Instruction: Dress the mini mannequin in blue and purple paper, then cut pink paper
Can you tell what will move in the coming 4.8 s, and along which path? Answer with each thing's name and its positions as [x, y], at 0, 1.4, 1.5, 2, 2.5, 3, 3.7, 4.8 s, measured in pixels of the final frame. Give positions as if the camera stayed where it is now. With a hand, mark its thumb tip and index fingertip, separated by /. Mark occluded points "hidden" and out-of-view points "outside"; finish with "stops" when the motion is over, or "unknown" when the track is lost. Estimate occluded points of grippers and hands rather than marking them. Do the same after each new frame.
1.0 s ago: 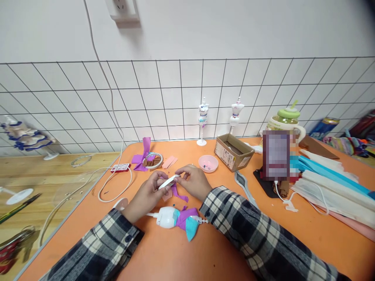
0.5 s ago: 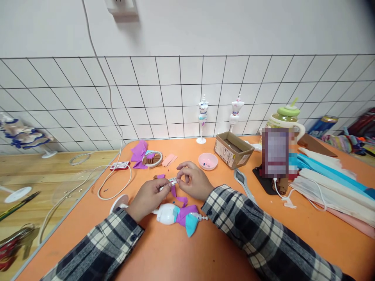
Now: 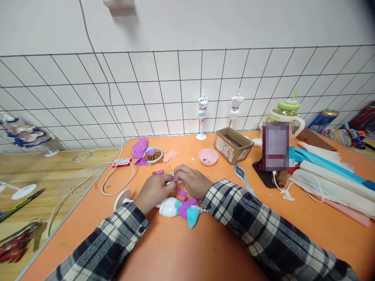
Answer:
white tape roll: [169, 182] [166, 175] [166, 175] [168, 177] [168, 178] [157, 171] [156, 175] [156, 175]
left hand: [173, 183]/[173, 189] [172, 179]/[173, 181] [172, 179]/[172, 182] [172, 183]/[170, 188] [169, 179]/[166, 186] [164, 177]/[162, 171] [187, 209]/[186, 222] [184, 210]/[183, 220]
right hand: [180, 181]/[178, 184] [189, 165]/[187, 165] [187, 167]/[185, 167] [177, 181]/[176, 180] [178, 183]/[176, 187] [193, 174]/[183, 169] [204, 207]/[186, 206] [197, 229]/[182, 205]

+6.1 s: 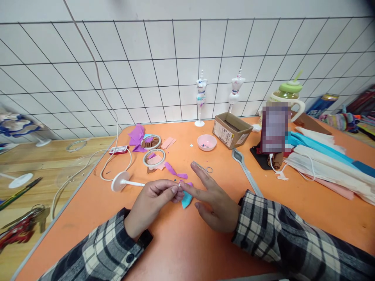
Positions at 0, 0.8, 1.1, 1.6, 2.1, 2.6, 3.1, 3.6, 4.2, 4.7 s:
small piece of white double-sided tape: [180, 185] [183, 187] [182, 188] [181, 186] [187, 178] [181, 188] stops
left hand: [180, 187]/[183, 191] [183, 189]/[186, 188] [183, 192]/[185, 195] [183, 190]/[185, 194] [184, 187]/[184, 190] [184, 190]/[183, 198] [185, 191]/[183, 199] [184, 195]/[182, 203] [183, 191]/[184, 197] [180, 189]/[182, 194]
right hand: [202, 203]/[182, 183] [197, 213]/[185, 186] [199, 203]/[183, 186] [200, 197]/[184, 185] [205, 191]/[189, 179] [201, 196]/[181, 192] [205, 199]/[181, 190] [205, 201]/[180, 193] [194, 211]/[180, 188] [196, 209]/[183, 182]

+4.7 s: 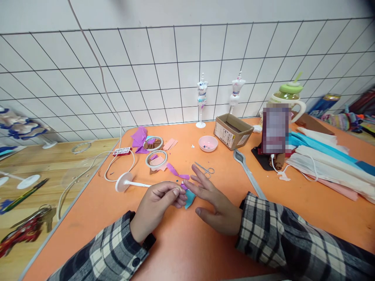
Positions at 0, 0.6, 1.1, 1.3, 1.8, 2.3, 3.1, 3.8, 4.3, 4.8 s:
small piece of white double-sided tape: [181, 188] [182, 191] [181, 188] [181, 188] [188, 196] [192, 198] [192, 198] [196, 198] [195, 202] [191, 202]
left hand: [183, 189]/[185, 194] [185, 192]/[186, 198] [181, 187]/[184, 194] [182, 187]/[184, 194] [188, 197]/[187, 204] [186, 203]/[189, 210] [185, 205]/[188, 211] [187, 203]/[192, 203] [192, 200]/[194, 208] [193, 203]/[192, 204]
right hand: [198, 209]/[185, 182] [207, 201]/[183, 193] [204, 206]/[184, 186] [204, 207]/[184, 186] [200, 195]/[190, 182] [196, 196]/[197, 198] [197, 196]/[198, 195] [196, 197]/[200, 197] [207, 206]/[199, 205] [205, 197]/[195, 190]

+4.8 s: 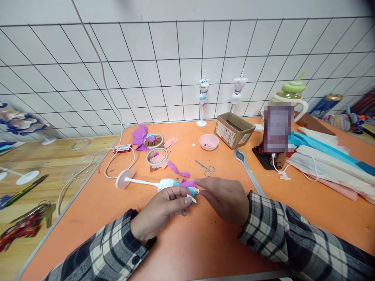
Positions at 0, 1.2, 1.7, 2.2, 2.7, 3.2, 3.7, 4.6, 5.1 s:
small piece of white double-sided tape: [192, 199] [192, 198] [194, 188] [194, 195] [192, 196] [193, 192] [198, 190] [213, 182] [213, 176]
left hand: [194, 200]/[193, 201] [196, 199]/[192, 202] [192, 201]/[197, 194] [190, 201]/[195, 198] [188, 198]/[191, 199] [188, 192]/[185, 194] [190, 190]/[189, 193] [237, 125]/[242, 125] [232, 118]/[238, 99]
right hand: [206, 194]/[196, 188] [198, 200]/[196, 201] [198, 190]/[196, 192] [197, 196]/[193, 197] [196, 200]/[194, 201] [200, 196]/[200, 198] [210, 198]/[212, 199] [215, 185]/[215, 186] [215, 180]/[215, 182]

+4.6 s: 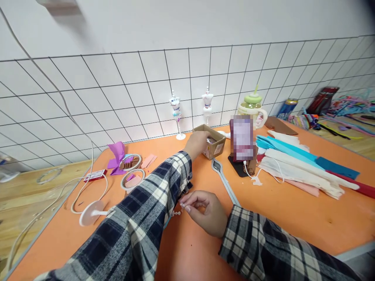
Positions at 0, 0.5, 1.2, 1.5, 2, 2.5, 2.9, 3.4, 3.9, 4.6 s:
mini mannequin in blue and purple paper: hidden hidden [144, 218] [144, 221] [147, 223] [146, 224] [148, 225] stops
left hand: [209, 140]/[214, 139] [202, 133]/[205, 116] [145, 231]/[150, 217] [151, 229]/[154, 213] [154, 233]/[157, 221] [155, 233]/[159, 217] [155, 233]/[160, 214] [156, 232]/[161, 217] stops
right hand: [184, 209]/[184, 210] [185, 202]/[186, 204] [173, 213]/[164, 192] [164, 208]/[157, 198] [166, 218]/[159, 212] [165, 220]/[158, 215] [165, 221]/[160, 216] [166, 210]/[163, 209] [163, 211]/[165, 209] [164, 206]/[164, 209]

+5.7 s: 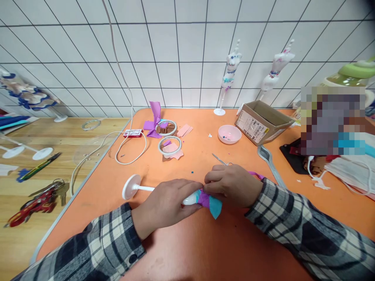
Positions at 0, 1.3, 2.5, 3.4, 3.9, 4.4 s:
mini mannequin in blue and purple paper: [192, 197] [160, 88] [195, 111] [203, 108] stops
left hand: [200, 206]/[202, 192] [129, 60]/[167, 78] [207, 106]/[198, 90] [200, 152]/[204, 150] [201, 152]/[206, 150] [185, 157]/[192, 156]
right hand: [207, 191]/[209, 194] [173, 157]/[166, 143] [195, 144]/[196, 147] [203, 139]/[199, 135] [242, 169]/[236, 161] [226, 165]/[227, 164]

